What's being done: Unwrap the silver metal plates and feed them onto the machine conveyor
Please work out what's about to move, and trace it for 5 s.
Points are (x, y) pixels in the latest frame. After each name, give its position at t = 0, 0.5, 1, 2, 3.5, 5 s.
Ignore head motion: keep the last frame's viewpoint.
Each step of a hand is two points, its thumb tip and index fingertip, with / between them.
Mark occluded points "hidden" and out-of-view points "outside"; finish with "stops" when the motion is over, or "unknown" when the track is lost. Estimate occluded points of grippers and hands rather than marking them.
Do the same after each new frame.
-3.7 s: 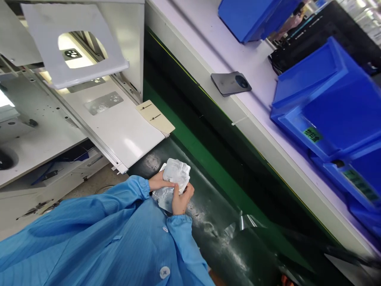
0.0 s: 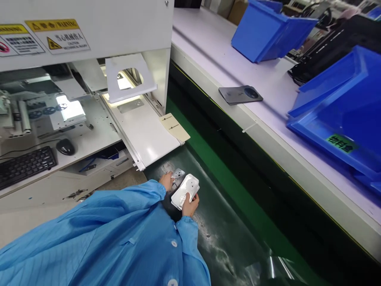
stack of silver metal plates: (185, 192) (185, 193) (186, 192) (182, 188) (115, 197) (109, 188)
silver metal plate: (177, 177) (147, 135) (146, 133) (138, 122) stops
left hand: (176, 178)/(175, 174) (151, 140)/(154, 134) (157, 141)/(156, 137) (183, 185)/(179, 182) (107, 185)/(115, 182) (109, 178)/(118, 178)
right hand: (189, 193)/(195, 194) (189, 193)/(195, 194) (189, 193)/(195, 194) (184, 189)/(186, 188) (113, 190)/(125, 187) (148, 148)/(152, 142)

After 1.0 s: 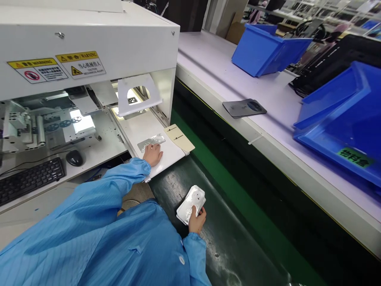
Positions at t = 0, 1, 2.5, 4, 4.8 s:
stack of silver metal plates: (190, 204) (187, 200) (120, 210) (114, 201) (117, 198)
silver metal plate: (151, 143) (144, 132) stops
silver metal plate: hidden hidden hidden (163, 150) (143, 134)
left hand: (161, 151)/(161, 147) (188, 197)/(184, 194) (112, 197)/(120, 194) (114, 191)/(123, 190) (118, 191)/(125, 186)
right hand: (195, 205)/(200, 206) (189, 201)/(190, 200) (118, 203)/(130, 200) (153, 159)/(157, 152) (136, 190)/(120, 196)

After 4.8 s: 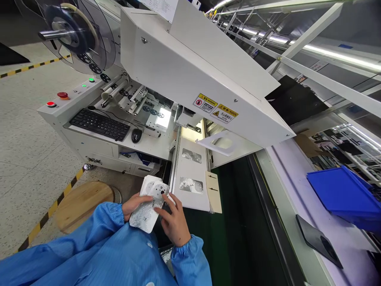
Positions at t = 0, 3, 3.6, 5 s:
stack of silver metal plates: (148, 203) hidden (103, 194) (113, 198)
silver metal plate: hidden hidden (152, 204) (187, 182)
round wooden stool: (85, 206) (85, 221) (96, 205) (96, 205)
left hand: (155, 199)/(156, 196) (70, 211)/(67, 212) (109, 194)/(108, 196) (118, 201)/(118, 201)

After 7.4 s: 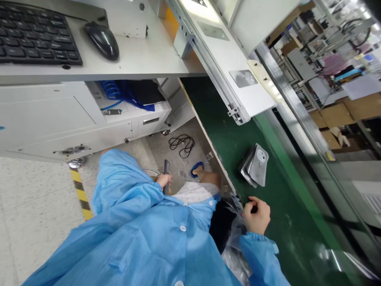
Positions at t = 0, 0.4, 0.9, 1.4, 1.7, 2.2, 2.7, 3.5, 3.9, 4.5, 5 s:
stack of silver metal plates: (167, 173) (160, 174) (166, 162) (172, 170) (173, 178) (169, 175) (171, 174) (157, 178) (160, 175) (162, 176) (165, 177)
silver metal plate: hidden hidden hidden hidden (192, 180) (260, 93) (256, 92) (244, 79) stops
left hand: (174, 171)/(173, 171) (169, 173)/(167, 174) (174, 159)/(174, 160) (177, 174)/(182, 168) (178, 171)/(189, 172) (173, 164)/(179, 163) (173, 164)/(178, 164) (160, 168)/(165, 171) (164, 168)/(168, 170) (166, 170)/(169, 173) (170, 170)/(172, 172)
right hand: (250, 203)/(247, 199) (250, 203)/(249, 201) (250, 203)/(249, 204) (195, 187)/(185, 183) (213, 191)/(202, 186) (265, 108)/(254, 100) (267, 106)/(255, 98) (257, 194)/(258, 192) (250, 193)/(253, 195) stops

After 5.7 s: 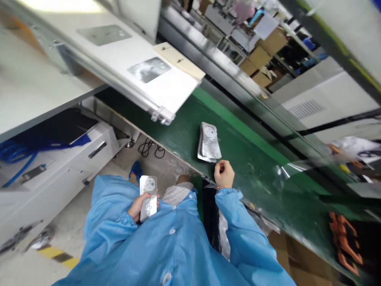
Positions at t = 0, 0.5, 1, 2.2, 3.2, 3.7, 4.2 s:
stack of silver metal plates: (148, 197) (177, 205) (204, 240) (260, 283) hidden hidden (191, 238)
left hand: (154, 194)/(158, 191) (183, 203)/(186, 203) (199, 239)/(197, 228) (240, 203)/(235, 198) unknown
right hand: (218, 164)/(217, 165) (220, 208)/(220, 205) (191, 247)/(210, 235) (253, 269)/outside unknown

